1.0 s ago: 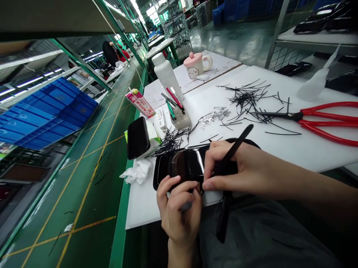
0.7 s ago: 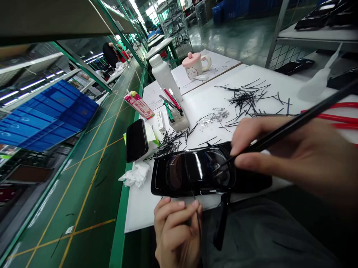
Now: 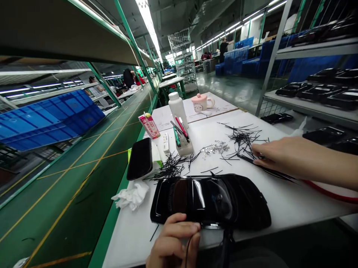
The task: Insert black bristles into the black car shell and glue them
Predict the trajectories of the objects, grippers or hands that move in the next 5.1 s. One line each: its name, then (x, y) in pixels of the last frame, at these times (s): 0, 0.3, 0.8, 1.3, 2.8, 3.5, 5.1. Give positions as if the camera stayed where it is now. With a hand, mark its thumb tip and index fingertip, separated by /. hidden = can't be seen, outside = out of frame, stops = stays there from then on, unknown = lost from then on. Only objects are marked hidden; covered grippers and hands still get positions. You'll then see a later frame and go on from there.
black model car shell: (210, 201) (209, 204) (205, 212) (205, 212) (199, 208) (199, 208) (203, 208)
thin black bristle: (187, 249) (187, 252) (187, 247) (190, 249) (208, 231) (213, 230) hidden
left hand: (189, 226)/(186, 257) (186, 228)/(184, 258) (186, 229)/(184, 252) (184, 228)/(185, 253) (203, 229)/(196, 249) (206, 231)/(201, 251) (192, 226)/(197, 242)
right hand: (255, 160)/(260, 162) (212, 153)/(213, 154) (203, 162)/(205, 161) (199, 159)/(204, 159) (211, 229)/(223, 228) (211, 227)/(226, 230) unknown

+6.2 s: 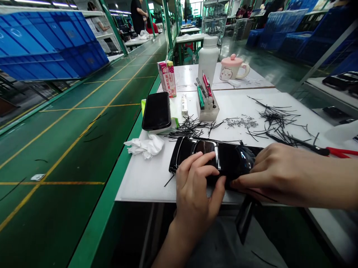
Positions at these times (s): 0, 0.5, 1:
right hand: (245, 185)/(245, 194) (251, 183)/(249, 193) (252, 186)/(249, 198)

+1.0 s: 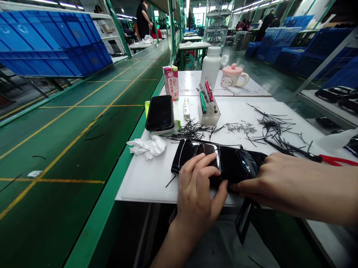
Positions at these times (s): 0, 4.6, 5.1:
white glue bottle: (336, 141) (350, 126) (290, 207)
left hand: (220, 179)/(220, 179) (205, 173)/(205, 195) (203, 178)/(203, 197)
right hand: (251, 189)/(248, 201) (339, 124)/(350, 123) (265, 205)/(249, 198)

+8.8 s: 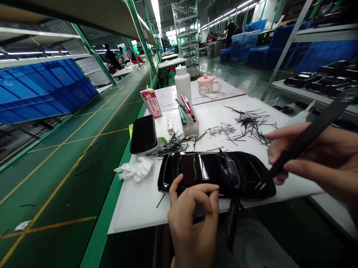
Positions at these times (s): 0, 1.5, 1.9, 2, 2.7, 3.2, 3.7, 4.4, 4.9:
black tweezers: (308, 138) (280, 190) (274, 193) (271, 194) (256, 192) (248, 189) (241, 185) (252, 196) (261, 205)
black model car shell: (215, 174) (211, 174) (211, 174) (211, 174) (206, 174) (203, 175) (198, 176) (203, 177) (205, 174)
left hand: (207, 194)/(208, 215) (202, 189)/(195, 186) (202, 187)/(196, 186) (203, 188)/(197, 186) (204, 188)/(196, 186) (200, 189)/(194, 189) (197, 189)/(192, 192) (197, 190)/(192, 193) (200, 192)/(194, 191)
right hand: (272, 160)/(264, 138) (237, 201)/(238, 202) (235, 197)/(233, 199) stops

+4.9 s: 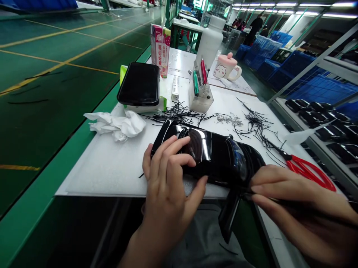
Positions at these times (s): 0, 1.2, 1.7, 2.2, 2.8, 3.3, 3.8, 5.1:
black tweezers: (299, 206) (262, 191) (286, 197) (316, 205) (271, 201) (262, 192) (314, 138) (273, 150)
left hand: (197, 173)/(196, 170) (197, 172)/(195, 173) (194, 174)/(194, 173) (186, 156)/(180, 153) (182, 159)/(174, 151) (182, 161)/(173, 153) (179, 160)/(171, 154) (173, 158)/(165, 154)
right hand: (254, 194)/(258, 200) (231, 185)/(232, 192) unknown

